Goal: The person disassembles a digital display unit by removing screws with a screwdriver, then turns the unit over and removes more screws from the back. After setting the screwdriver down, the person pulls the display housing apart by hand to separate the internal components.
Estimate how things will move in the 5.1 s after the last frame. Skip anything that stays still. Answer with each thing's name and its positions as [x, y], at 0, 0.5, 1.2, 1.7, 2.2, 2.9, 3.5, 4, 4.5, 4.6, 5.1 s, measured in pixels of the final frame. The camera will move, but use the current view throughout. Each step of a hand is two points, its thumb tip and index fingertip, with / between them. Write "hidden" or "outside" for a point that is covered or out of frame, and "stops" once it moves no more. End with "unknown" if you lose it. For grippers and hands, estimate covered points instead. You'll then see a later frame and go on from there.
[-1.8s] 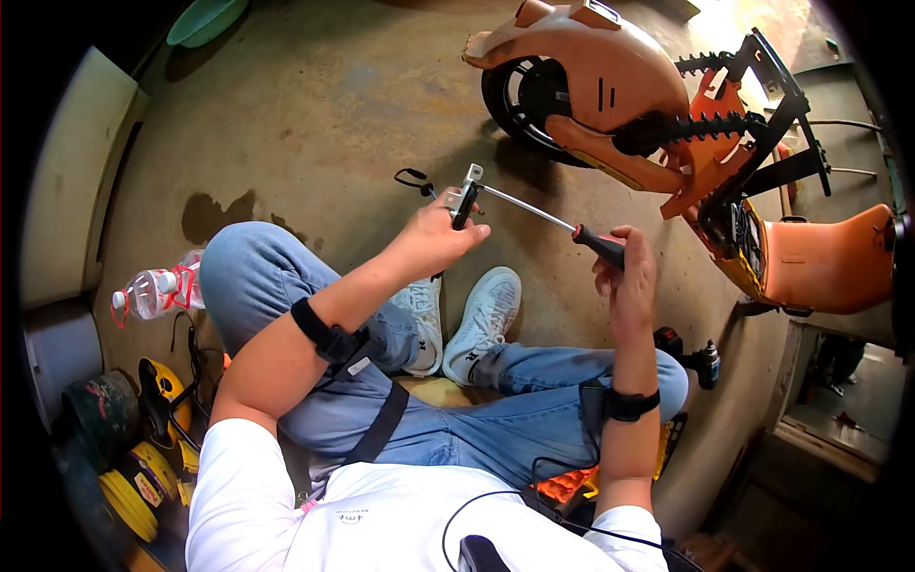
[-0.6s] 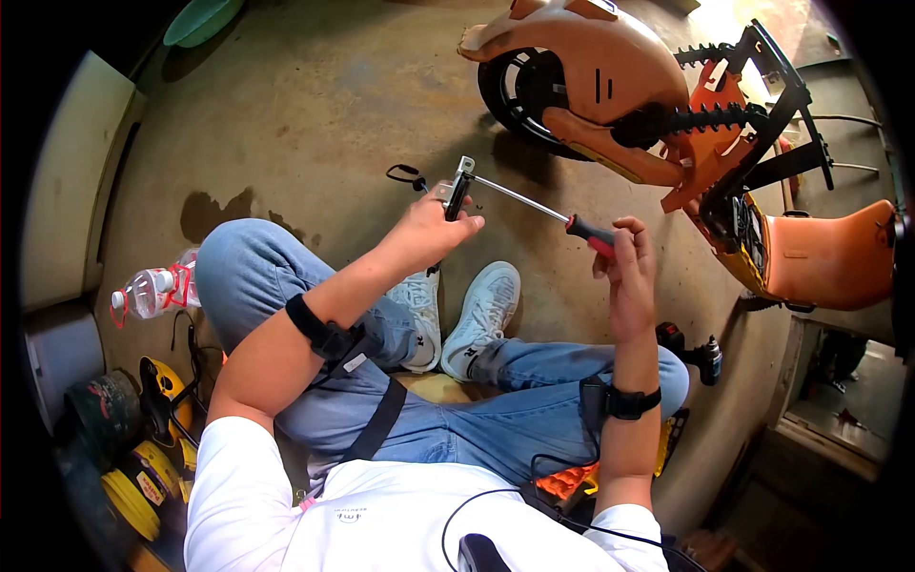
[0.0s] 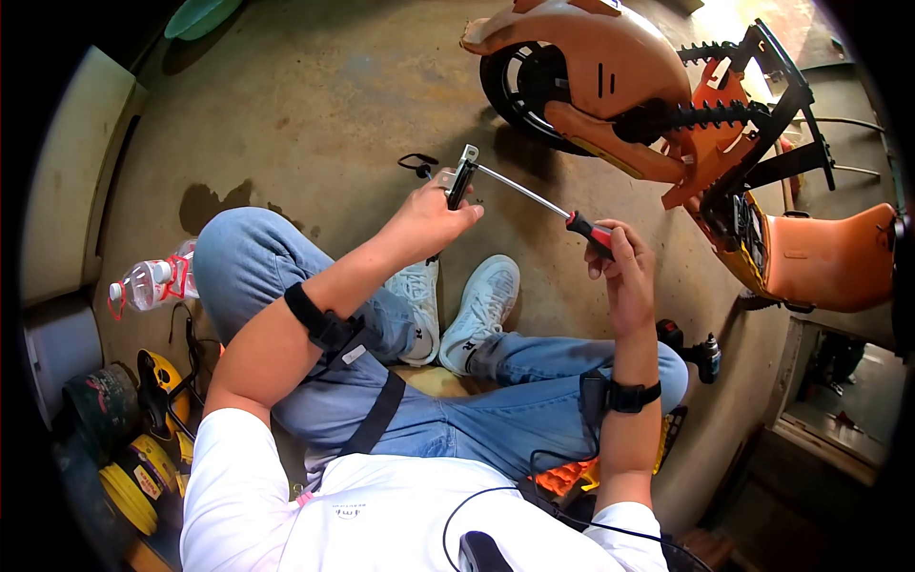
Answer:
black digital display unit with metal bracket: [460, 182] [433, 152] [435, 170] [427, 175] [435, 185] [431, 180] [435, 181] [424, 176] stops
screwdriver with red and black handle: [569, 217] [574, 205] [498, 229] [509, 226] [600, 223] [593, 230] [592, 231] [593, 227] [589, 230] [589, 230] [578, 221]
left hand: [478, 206]/[464, 192] [464, 167]/[450, 155] [467, 167]/[450, 154] [458, 154]/[450, 153] [460, 156]/[461, 150] [468, 176]/[465, 145] [473, 180]/[470, 149] [462, 176]/[455, 144] [452, 158]/[449, 137] [456, 160]/[455, 141] [450, 152]/[445, 137]
right hand: [619, 226]/[596, 223] [619, 220]/[601, 215] [508, 228]/[517, 222] [525, 226]/[532, 220] [645, 251]/[631, 227] [640, 254]/[622, 230] [640, 252]/[621, 229] [643, 252]/[623, 228] [639, 253]/[622, 229] [639, 252]/[622, 228] [629, 243]/[606, 224]

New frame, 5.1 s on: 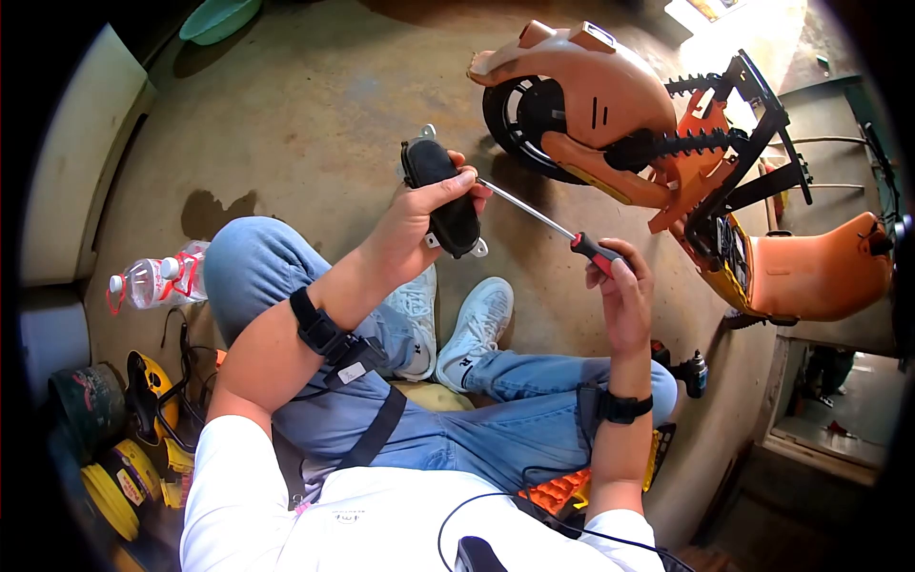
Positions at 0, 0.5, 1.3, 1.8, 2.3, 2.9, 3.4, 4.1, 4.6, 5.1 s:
black digital display unit with metal bracket: [442, 196] [423, 178] [459, 191] [465, 183] [459, 185] [458, 192] [460, 200] stops
screwdriver with red and black handle: [575, 239] [547, 235] [577, 251] [576, 253] [565, 247] [559, 247] [558, 250] [558, 249] [554, 248] [549, 246]
left hand: [466, 172]/[461, 159] [451, 154]/[441, 139] [488, 213]/[493, 165] [488, 216]/[497, 167] [475, 211]/[479, 168] [472, 217]/[466, 187] [476, 226]/[470, 202] [475, 226]/[467, 202] stops
right hand: [621, 257]/[600, 242] [581, 262]/[575, 239] [627, 266]/[612, 248] [626, 268]/[611, 247] [632, 253]/[608, 232] [612, 244]/[600, 236] [595, 255]/[589, 243] [597, 256]/[594, 244] [591, 253]/[587, 239] [612, 245]/[600, 231]

